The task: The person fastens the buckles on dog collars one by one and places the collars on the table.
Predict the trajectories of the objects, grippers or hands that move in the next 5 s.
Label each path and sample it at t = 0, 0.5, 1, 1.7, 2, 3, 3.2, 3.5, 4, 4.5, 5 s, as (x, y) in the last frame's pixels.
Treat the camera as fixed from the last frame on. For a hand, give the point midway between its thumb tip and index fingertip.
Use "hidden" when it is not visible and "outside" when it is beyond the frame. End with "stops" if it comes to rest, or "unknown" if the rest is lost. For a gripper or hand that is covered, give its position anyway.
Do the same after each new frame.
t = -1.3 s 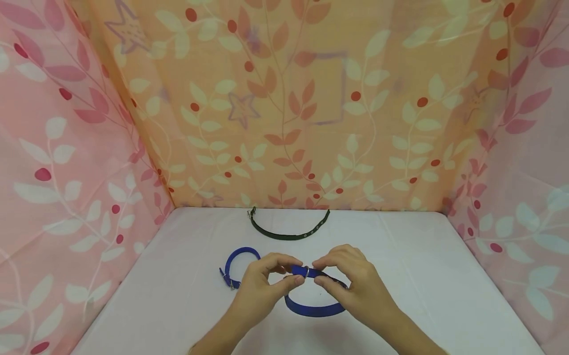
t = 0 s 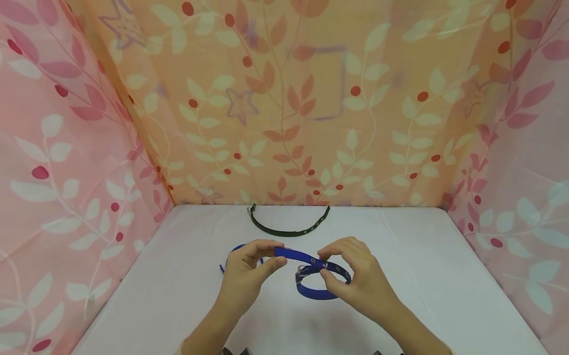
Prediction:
blue dog collar: (319, 276) (314, 284) (308, 284) (307, 291) (307, 295) (315, 283) (314, 279) (315, 276) (313, 277) (308, 275) (306, 277)
left hand: (284, 254) (297, 264) (303, 268) (305, 271) (306, 273) (298, 268) (294, 263) (276, 250) (301, 266) (303, 268) (304, 270)
right hand: (318, 267) (313, 275) (322, 261) (326, 267) (330, 274) (318, 269) (319, 268) (323, 266) (324, 263) (321, 269) (318, 269)

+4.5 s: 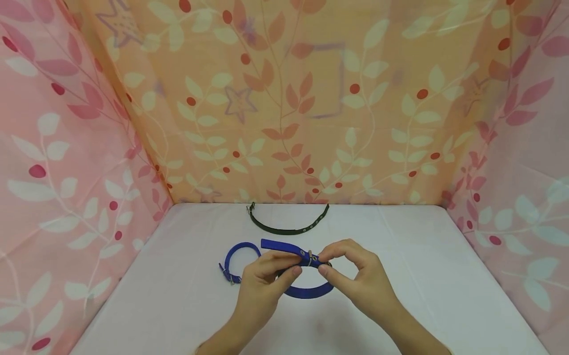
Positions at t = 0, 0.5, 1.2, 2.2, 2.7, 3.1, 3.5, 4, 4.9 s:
blue dog collar: (307, 273) (304, 275) (307, 282) (308, 284) (304, 282) (300, 282) (299, 285) (298, 287) (291, 271)
left hand: (301, 266) (302, 268) (309, 273) (308, 270) (306, 271) (304, 270) (304, 272) (304, 274) (288, 260)

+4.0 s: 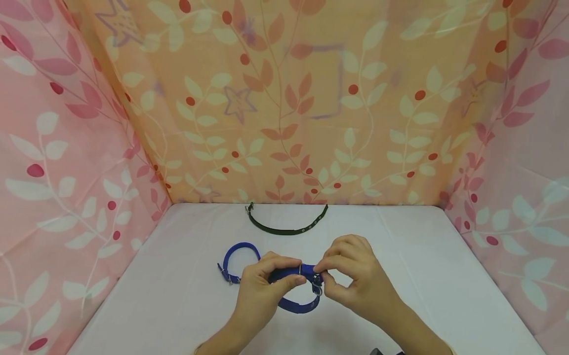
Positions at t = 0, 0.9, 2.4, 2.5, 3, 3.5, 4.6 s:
blue dog collar: (296, 286) (290, 270) (307, 256) (307, 254) (309, 252) (311, 257) (309, 244)
left hand: (303, 273) (286, 260) (278, 257) (279, 256) (284, 253) (286, 255) (287, 249)
right hand: (321, 275) (317, 269) (334, 258) (335, 258) (334, 261) (334, 267) (332, 243)

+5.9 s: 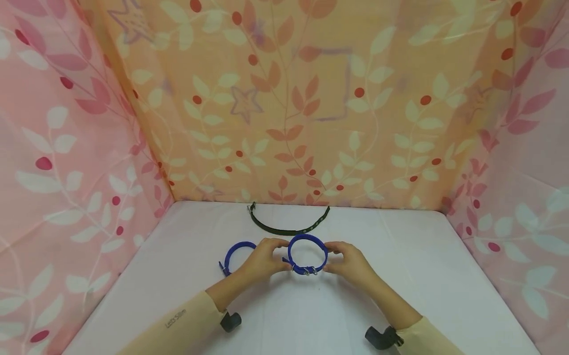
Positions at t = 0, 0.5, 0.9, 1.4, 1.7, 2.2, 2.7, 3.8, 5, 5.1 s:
left hand: (291, 257) (290, 263) (290, 265) (289, 266) (286, 263) (280, 235) (270, 211) (250, 214) (252, 195) (254, 196)
right hand: (322, 258) (321, 264) (321, 265) (321, 265) (321, 262) (326, 237) (322, 212) (322, 213) (327, 195) (328, 194)

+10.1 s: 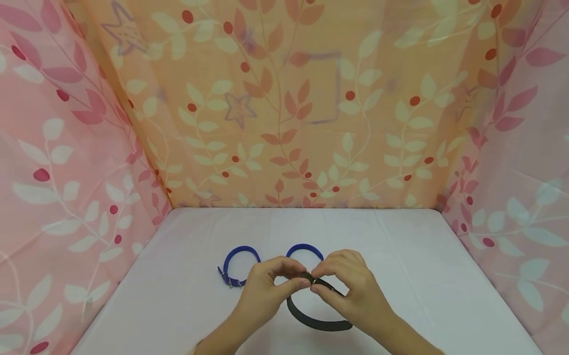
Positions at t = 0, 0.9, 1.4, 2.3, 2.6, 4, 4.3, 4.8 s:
dark green dog collar: (318, 300) (306, 290) (309, 287) (318, 286) (312, 290) (302, 283) stops
left hand: (307, 280) (293, 264) (289, 261) (313, 279) (311, 280) (303, 272) stops
right hand: (310, 285) (313, 293) (315, 288) (324, 279) (327, 272) (331, 271) (328, 270) (324, 274)

